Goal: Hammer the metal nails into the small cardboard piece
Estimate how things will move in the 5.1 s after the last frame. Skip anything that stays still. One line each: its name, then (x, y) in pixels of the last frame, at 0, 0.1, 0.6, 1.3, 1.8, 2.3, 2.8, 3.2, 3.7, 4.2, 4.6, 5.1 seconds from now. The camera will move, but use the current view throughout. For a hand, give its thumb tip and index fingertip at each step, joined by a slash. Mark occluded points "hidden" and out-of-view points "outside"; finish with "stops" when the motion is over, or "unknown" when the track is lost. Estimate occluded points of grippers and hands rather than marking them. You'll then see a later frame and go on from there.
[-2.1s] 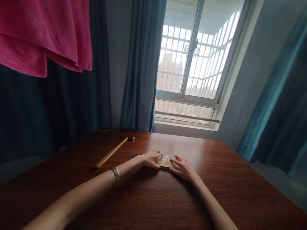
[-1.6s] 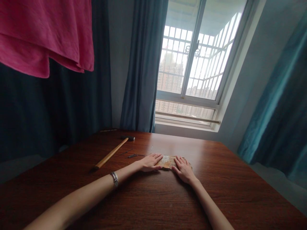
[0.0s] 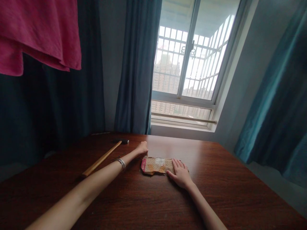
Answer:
wooden-handled hammer: (105, 157) (105, 157) (105, 157) (105, 157) (105, 157) (105, 157) (105, 156) (114, 155) (118, 151) (164, 158) (177, 172) (173, 172)
left hand: (147, 152)/(147, 151) (147, 152)/(147, 150) (158, 152)/(158, 152) (157, 157)/(157, 157) (157, 159)/(158, 158) stops

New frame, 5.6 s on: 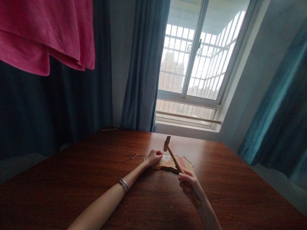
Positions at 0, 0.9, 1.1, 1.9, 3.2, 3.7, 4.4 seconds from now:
wooden-handled hammer: (179, 167) (179, 167) (179, 168) (179, 168) (179, 168) (195, 169) (200, 173)
right hand: (180, 173)/(177, 168) (181, 172)/(176, 167) (181, 172)/(176, 168) (181, 172)/(177, 169) (182, 173)/(177, 168) (195, 176)/(193, 167) (202, 181)/(198, 172)

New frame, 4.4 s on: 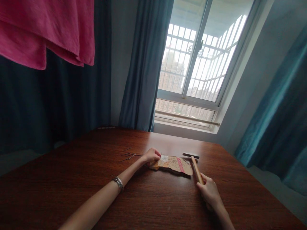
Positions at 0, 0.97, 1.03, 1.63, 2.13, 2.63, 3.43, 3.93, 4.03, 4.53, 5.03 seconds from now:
wooden-handled hammer: (198, 175) (198, 177) (198, 177) (200, 181) stops
metal nail: (142, 160) (142, 160) (142, 160) (143, 161) (151, 154) (164, 153) (163, 156) stops
left hand: (160, 158)/(161, 158) (142, 153)/(143, 154) (142, 154)/(143, 154) (140, 160)/(140, 163) (149, 156)/(150, 157) (164, 155)/(164, 156) (156, 152)/(159, 151) (163, 155)/(163, 153) (164, 155)/(163, 154) stops
right hand: (200, 183)/(197, 174) (199, 183)/(199, 181) (198, 182)/(199, 181) (181, 158)/(179, 157) (171, 155)/(169, 154) (165, 154)/(163, 153) (165, 153)/(163, 154) (164, 155)/(163, 155) (164, 155)/(163, 156) (166, 155)/(164, 154) (200, 186)/(202, 187)

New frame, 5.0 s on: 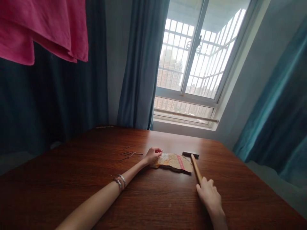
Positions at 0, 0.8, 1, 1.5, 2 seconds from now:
wooden-handled hammer: (199, 178) (183, 169) (180, 170) stops
right hand: (200, 182)/(203, 183) (187, 174)/(185, 175) (183, 174)/(181, 177) (183, 174)/(180, 176) (182, 174)/(178, 175)

